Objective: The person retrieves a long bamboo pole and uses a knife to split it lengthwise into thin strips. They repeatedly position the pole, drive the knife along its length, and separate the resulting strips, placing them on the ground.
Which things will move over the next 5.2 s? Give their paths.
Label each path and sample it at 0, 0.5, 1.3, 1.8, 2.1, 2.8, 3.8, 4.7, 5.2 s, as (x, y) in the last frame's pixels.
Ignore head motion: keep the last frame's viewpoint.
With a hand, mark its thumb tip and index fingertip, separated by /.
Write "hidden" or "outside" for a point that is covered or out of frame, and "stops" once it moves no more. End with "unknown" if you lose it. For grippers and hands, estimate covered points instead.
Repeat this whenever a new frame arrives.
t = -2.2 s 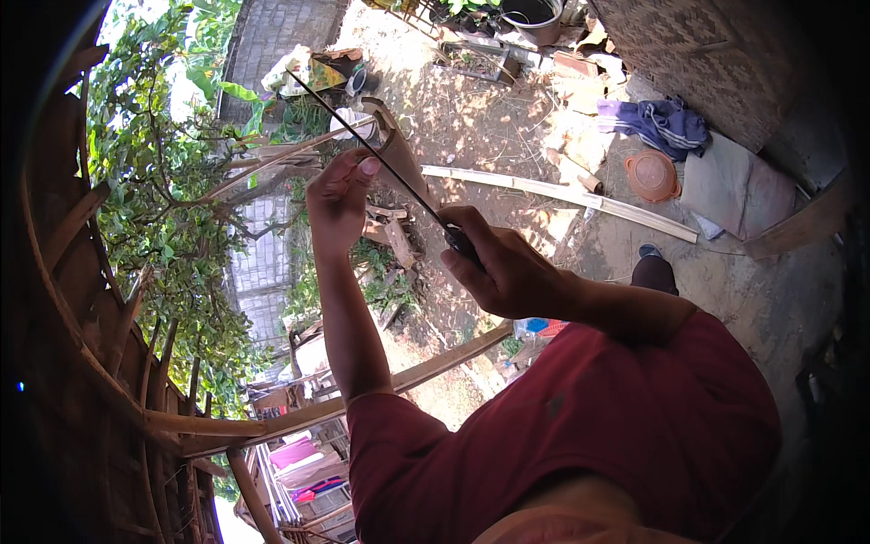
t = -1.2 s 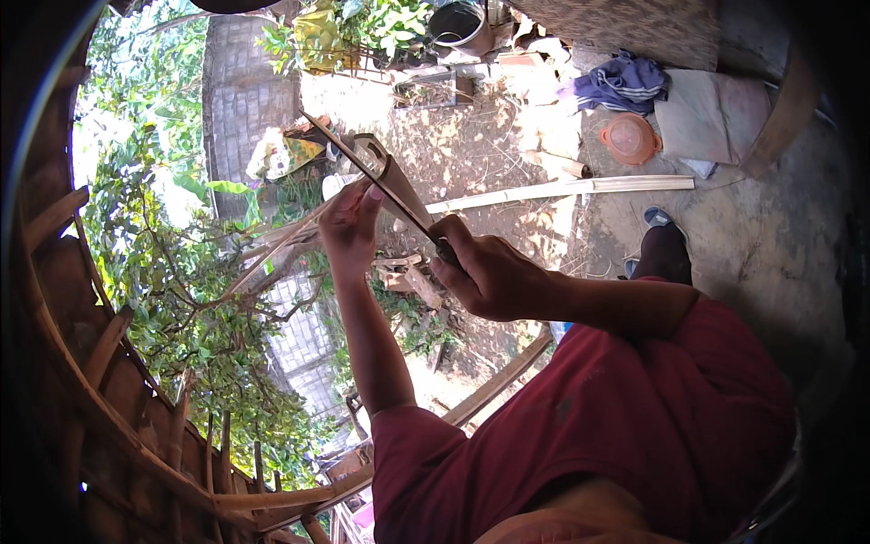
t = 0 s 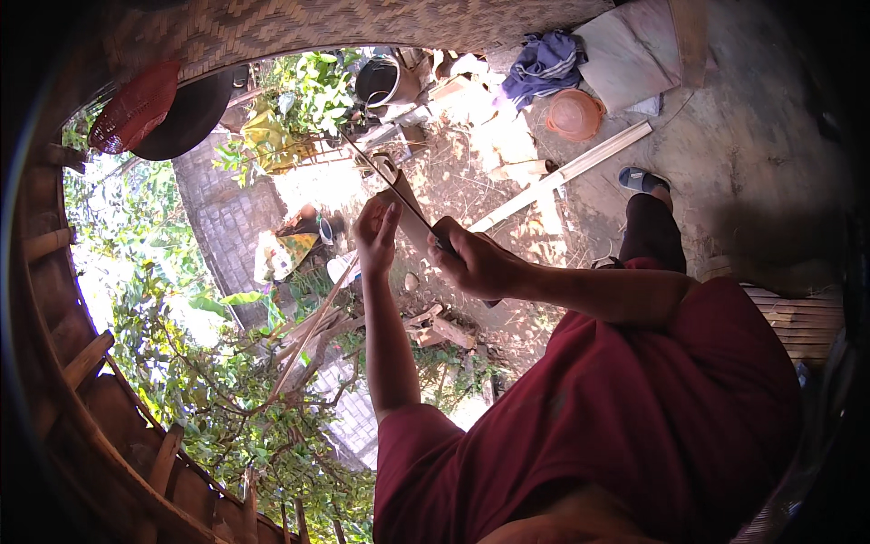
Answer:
long knife: (398, 194) (411, 194) (439, 170) (469, 168) (631, 116) hidden hidden hidden hidden
dark split bamboo pole: (415, 218) (428, 215) (449, 223) (419, 186) (339, 290) (417, 461) (582, 432) (549, 411) (555, 351)
left hand: (394, 205)/(394, 209) (367, 191)/(384, 195) (412, 176)/(407, 167) (415, 186)/(415, 180) (356, 281)/(323, 300) (419, 526)/(425, 533) (611, 497)/(650, 478) (599, 469)/(599, 459) (603, 398)/(599, 385)
right hand: (436, 253)/(441, 246) (451, 252)/(454, 248) (485, 231)/(492, 218) (487, 229)/(487, 238) (628, 139)/(641, 135) (534, 156)/(527, 138) (525, 367)/(543, 380) (580, 442)/(586, 433) (589, 479)/(599, 469)

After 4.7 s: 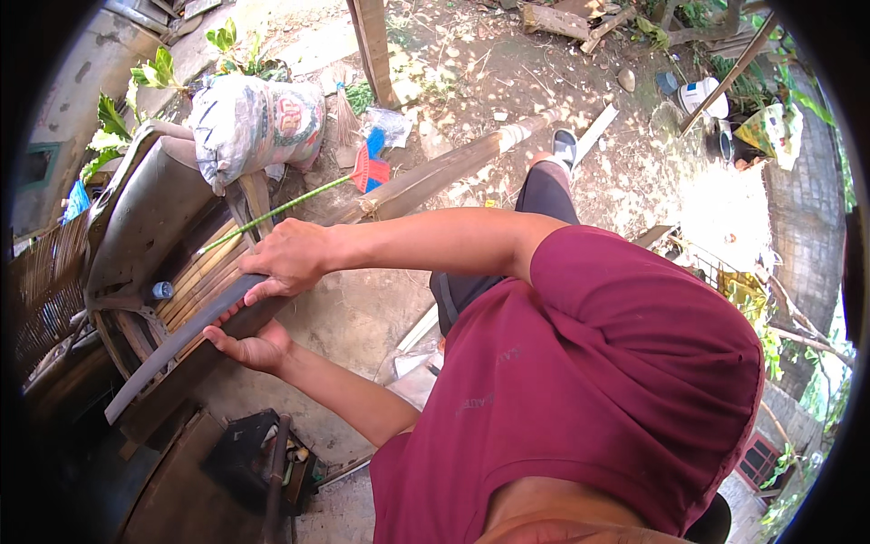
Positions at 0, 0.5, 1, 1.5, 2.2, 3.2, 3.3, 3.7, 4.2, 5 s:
dark split bamboo pole: (333, 228) (394, 377) (300, 343) (292, 323) (271, 318) (306, 338) (318, 363) (257, 293) (323, 213) (200, 256)
dark split bamboo length: hidden (181, 136) (220, 160) (377, 147) (377, 147) (377, 147) (377, 147) (377, 147) (377, 147) (333, 166)
left hand: (205, 335)/(216, 316) (320, 449)/(331, 438) (261, 395)/(253, 377) (252, 384)/(261, 362) (228, 335)/(221, 330) (318, 340)/(331, 302) (334, 376)/(346, 344) (268, 287)/(266, 267) (264, 259)/(285, 254) (314, 285)/(319, 292)
right hand: (255, 305)/(260, 271) (183, 156)/(194, 145) (208, 227)/(195, 194) (189, 414)/(197, 387) (206, 346)/(183, 320) (210, 192)/(223, 186) (209, 129)/(220, 130) (267, 272)/(250, 248) (395, 192)/(397, 179) (371, 163)/(362, 150)

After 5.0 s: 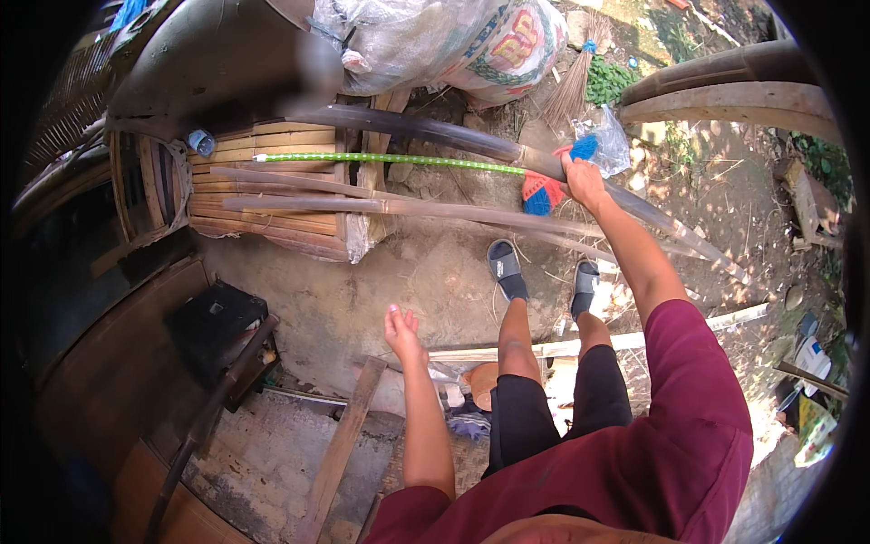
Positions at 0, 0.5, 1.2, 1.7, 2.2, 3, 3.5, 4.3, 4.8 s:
dark split bamboo length: (523, 156) (369, 397) (108, 526) (125, 542) hidden (310, 240) (269, 400) (235, 329) (279, 324)
left hand: (393, 302)/(393, 300) (109, 357)/(127, 307) unknown
right hand: (567, 187)/(570, 161) (595, 347)/(611, 310) unknown

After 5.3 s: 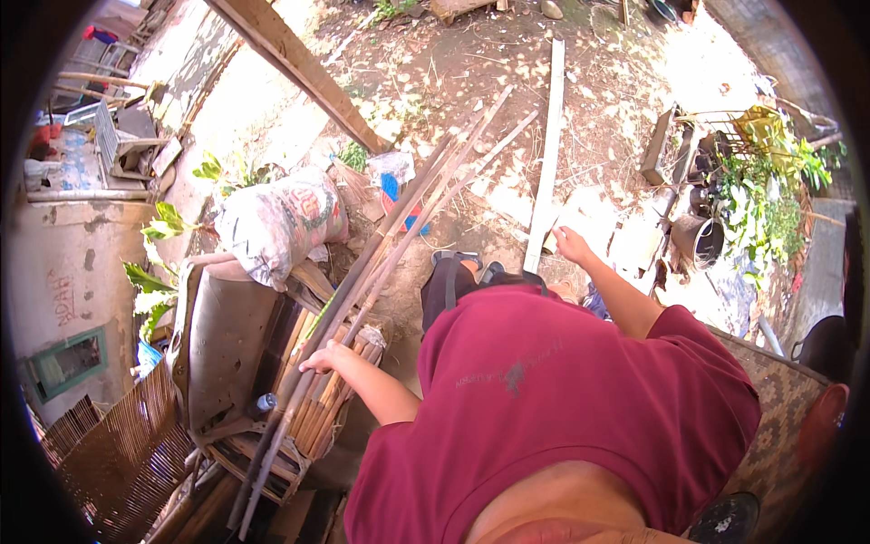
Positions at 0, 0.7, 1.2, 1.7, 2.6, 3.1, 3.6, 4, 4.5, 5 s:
dark split bamboo length: (347, 299) (398, 208) stops
bamboo half with pale inside: (549, 156) (549, 156) (549, 156) (549, 156) (594, 256) (618, 299) (739, 261) (442, 30) (344, 415) (365, 319)
left hand: (298, 372)/(314, 367) (372, 299)/(374, 310) (357, 279)/(359, 285) (393, 299)/(389, 297) (444, 302)/(437, 298) (601, 298)/(610, 309) (693, 274)/(681, 282) (134, 343)/(134, 170) (301, 484)/(287, 461) (268, 459)/(268, 436)
right hand: (555, 233)/(557, 236) (552, 298)/(553, 305) (521, 309)/(521, 311) (508, 331)/(514, 338) (512, 345)/(521, 340) (563, 473)/(567, 447) (787, 319)/(812, 331) unknown

